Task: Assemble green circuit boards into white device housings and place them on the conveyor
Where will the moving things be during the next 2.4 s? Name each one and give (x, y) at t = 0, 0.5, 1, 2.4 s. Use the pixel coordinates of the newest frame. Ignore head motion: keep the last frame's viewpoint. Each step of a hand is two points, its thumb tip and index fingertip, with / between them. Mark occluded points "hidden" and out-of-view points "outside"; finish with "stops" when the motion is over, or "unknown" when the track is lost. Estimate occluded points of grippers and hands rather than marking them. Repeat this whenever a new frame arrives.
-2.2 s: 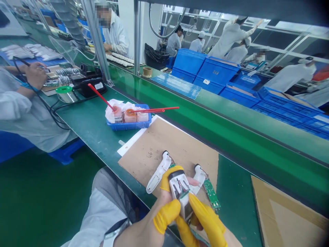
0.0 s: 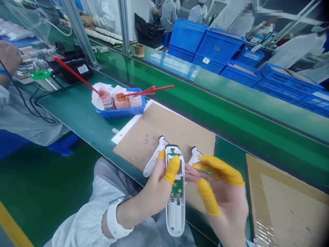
white housing with wired green circuit board: (175, 190) (189, 167) (219, 116) (250, 115)
white housing with wired green circuit board: (155, 156) (155, 156) (155, 156) (166, 177)
left hand: (178, 155)/(187, 166) (174, 165)/(174, 168) (153, 146)/(149, 146) (179, 157)/(175, 164)
right hand: (195, 180)/(206, 160) (171, 183)/(162, 163) (208, 115)/(207, 116) (189, 180)/(179, 176)

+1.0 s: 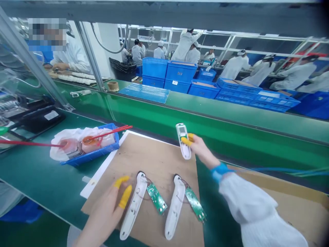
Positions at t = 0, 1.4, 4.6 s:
white housing with wired green circuit board: (184, 141) (236, 213) (236, 213)
white housing with wired green circuit board: (135, 204) outside outside
left hand: (128, 190)/(127, 189) (147, 207)/(152, 210) outside/(158, 211)
right hand: (180, 137)/(180, 138) (161, 238)/(158, 228) unknown

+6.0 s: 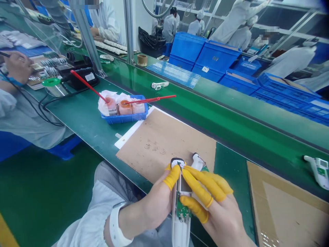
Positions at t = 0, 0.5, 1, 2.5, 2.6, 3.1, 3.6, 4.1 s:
white housing with wired green circuit board: (181, 204) (187, 203) (190, 201) (228, 162) (225, 147) (215, 118) (223, 121) (248, 125)
white housing with wired green circuit board: (198, 163) (198, 163) (198, 163) (198, 163) (198, 163) (198, 163) (198, 163) (191, 176)
white housing with wired green circuit board: (160, 86) (160, 86) (160, 86) (160, 86) (160, 86) (203, 98) (195, 108) (168, 120)
left hand: (179, 162)/(194, 166) (187, 161)/(200, 169) (200, 167)/(198, 175) unknown
right hand: (187, 196)/(186, 178) (191, 192)/(190, 178) (191, 207)/(189, 198) (206, 158)/(203, 157) (210, 139)/(209, 138) (213, 115)/(212, 117) (224, 118)/(223, 119) (220, 148)/(218, 145)

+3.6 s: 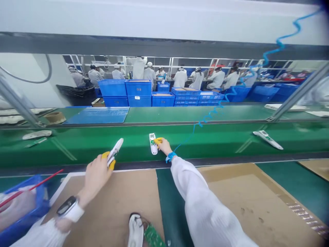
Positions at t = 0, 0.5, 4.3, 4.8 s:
white housing with wired green circuit board: (153, 143) (224, 171) stops
white housing with wired green circuit board: (136, 232) outside outside outside
white housing with wired green circuit board: (115, 152) (80, 192) stops
left hand: (111, 160)/(107, 155) outside outside outside
right hand: (154, 140)/(156, 140) (147, 190)/(148, 185) outside outside

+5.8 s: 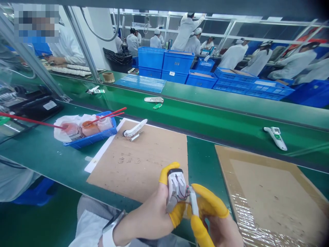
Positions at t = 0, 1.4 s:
white housing with wired green circuit board: (178, 191) (180, 212)
left hand: (189, 209)/(184, 181) (180, 173)/(186, 170)
right hand: (192, 223)/(194, 202) (184, 202)/(184, 184)

